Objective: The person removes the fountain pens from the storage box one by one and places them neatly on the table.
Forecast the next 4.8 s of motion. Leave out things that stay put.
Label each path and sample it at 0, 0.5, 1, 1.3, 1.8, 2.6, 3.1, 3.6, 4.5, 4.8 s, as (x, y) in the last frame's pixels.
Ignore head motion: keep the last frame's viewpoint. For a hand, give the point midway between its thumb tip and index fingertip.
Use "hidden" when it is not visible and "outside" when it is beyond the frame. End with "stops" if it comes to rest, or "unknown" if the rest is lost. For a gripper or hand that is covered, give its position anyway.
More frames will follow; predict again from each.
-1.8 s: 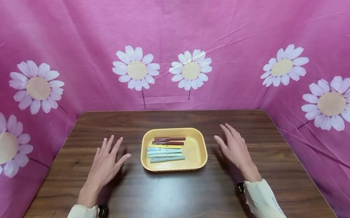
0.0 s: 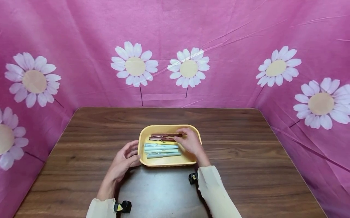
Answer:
dark red fountain pen: (167, 135) (167, 135) (168, 138) (168, 139) (167, 138) (165, 136) (166, 136) (168, 135) (176, 132) (177, 132)
right hand: (179, 136) (178, 138) (180, 143) (179, 145) (178, 142) (177, 138) (180, 137) (182, 135) (194, 132) (196, 132)

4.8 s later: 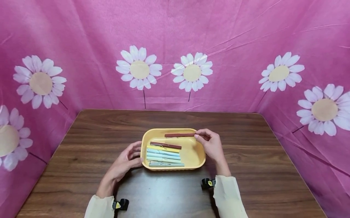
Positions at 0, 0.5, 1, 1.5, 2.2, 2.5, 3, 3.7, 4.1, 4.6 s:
dark red fountain pen: (180, 135) (186, 134) (190, 133) (195, 133) (204, 132) (207, 131) (210, 132) (215, 131) stops
right hand: (199, 136) (205, 134) (210, 134) (215, 132) (224, 132) (228, 132) (231, 131) (235, 131) stops

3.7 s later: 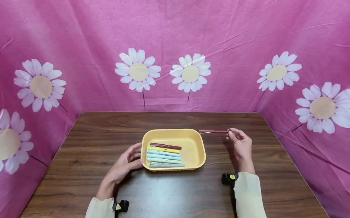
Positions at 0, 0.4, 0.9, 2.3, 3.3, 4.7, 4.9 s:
right hand: (234, 131) (233, 131) (234, 132) (233, 136) (236, 135) (215, 128) (210, 128)

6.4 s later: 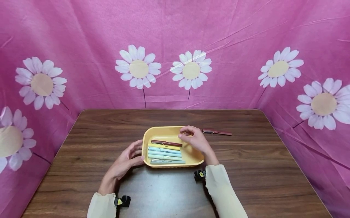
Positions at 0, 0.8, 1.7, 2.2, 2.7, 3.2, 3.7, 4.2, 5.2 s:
dark red fountain pen: (167, 143) (167, 143) (168, 143) (167, 141) (167, 139) (170, 138) (176, 134) (184, 130) (204, 126)
right hand: (183, 135) (178, 144) (179, 147) (179, 144) (180, 142) (183, 140) (191, 136) (199, 133) (220, 129)

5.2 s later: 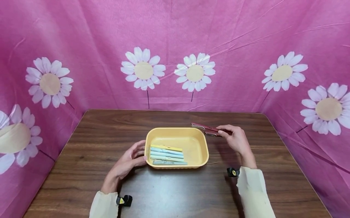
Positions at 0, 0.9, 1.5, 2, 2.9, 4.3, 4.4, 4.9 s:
dark red fountain pen: (207, 128) (218, 135) (219, 136) (221, 137) (222, 136) (224, 138) stops
right hand: (222, 131) (232, 136) (234, 138) (235, 139) (236, 136) (201, 132) (198, 133) (184, 140)

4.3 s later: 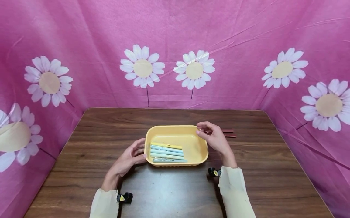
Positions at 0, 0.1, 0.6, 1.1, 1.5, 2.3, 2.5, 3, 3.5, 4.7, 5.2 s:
yellow fountain pen: (166, 145) (166, 145) (166, 145) (166, 145) (166, 145) (168, 143) (168, 142) (171, 137) (174, 135) (189, 133) (196, 133)
right hand: (201, 130) (198, 131) (184, 138) (180, 145) (180, 148) (181, 147) (181, 144) (183, 138) (188, 136) (205, 135) (212, 134)

